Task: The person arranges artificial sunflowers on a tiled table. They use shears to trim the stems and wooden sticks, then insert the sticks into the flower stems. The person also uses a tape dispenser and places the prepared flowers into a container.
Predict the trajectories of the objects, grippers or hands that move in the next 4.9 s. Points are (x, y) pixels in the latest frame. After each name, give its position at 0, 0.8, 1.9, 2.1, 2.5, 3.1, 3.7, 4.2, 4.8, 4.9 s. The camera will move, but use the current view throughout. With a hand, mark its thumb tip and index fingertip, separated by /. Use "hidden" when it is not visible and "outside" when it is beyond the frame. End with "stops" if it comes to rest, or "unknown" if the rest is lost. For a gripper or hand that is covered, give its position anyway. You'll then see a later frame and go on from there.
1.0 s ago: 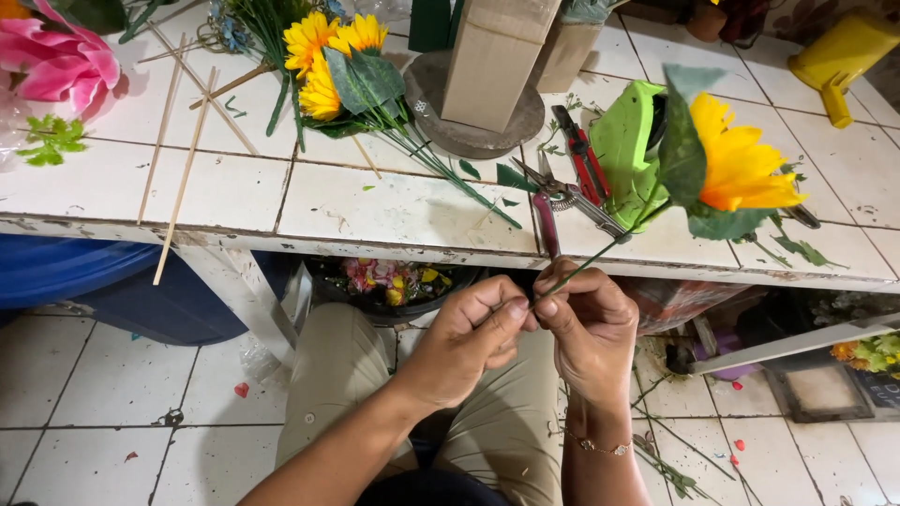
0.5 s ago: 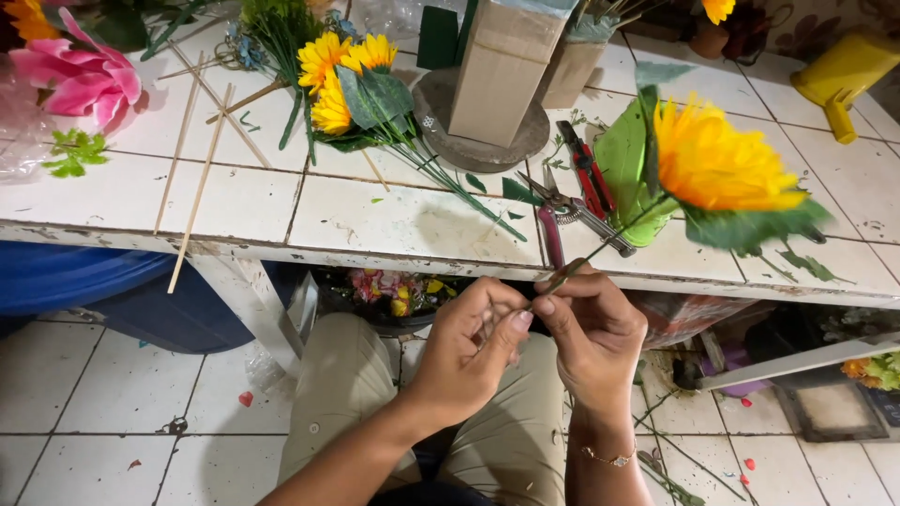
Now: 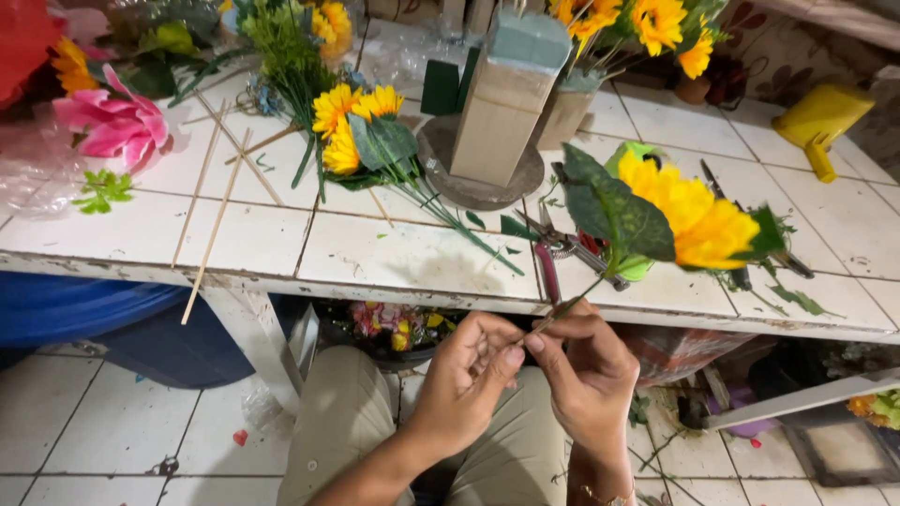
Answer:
artificial sunflower with long stem and green leaves: (664, 222) (732, 287) (711, 315) (690, 308) (694, 310) (701, 315) (667, 257) outside outside outside
left hand: (517, 348)/(520, 351) (528, 373)/(527, 389) (526, 398)/(526, 435) (524, 404)/(525, 443) (531, 410)/(533, 413) (528, 401)/(532, 415) (526, 357)/(524, 349) (453, 238)/(452, 233) (458, 246)/(451, 243) (458, 246)/(450, 244)
right hand: (529, 337)/(544, 338) (537, 365)/(550, 371) (546, 404)/(550, 402) (541, 408)/(543, 406) (550, 394)/(562, 400) (539, 386)/(546, 389) (561, 332)/(547, 337) outside outside outside

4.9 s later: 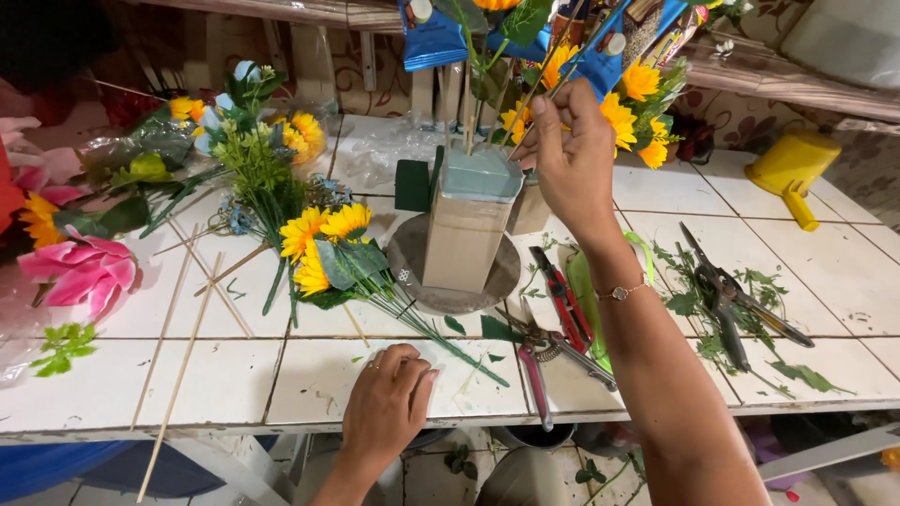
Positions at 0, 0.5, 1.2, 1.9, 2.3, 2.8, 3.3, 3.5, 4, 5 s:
artificial sunflower with long stem and green leaves: (591, 42) (588, 42) (580, 45) (582, 42) (586, 40) (604, 16) (593, 32) (569, 54) (561, 58) (546, 65)
left hand: (433, 373)/(425, 370) (433, 374)/(424, 370) (433, 372)/(424, 370) (433, 372)/(424, 370) (434, 372)/(425, 371) (435, 373)/(428, 371) (436, 371)/(429, 368) (459, 318)/(461, 315) (592, 45)/(584, 39) (500, 183)/(501, 175)
right hand: (538, 101)/(551, 123) (549, 82)/(559, 104) (532, 100)/(545, 125) (513, 124)/(529, 148) (517, 124)/(527, 145) (517, 131)/(524, 152) (515, 137)/(523, 156) (513, 137)/(523, 156) (524, 144)/(535, 146) (524, 126)/(532, 138)

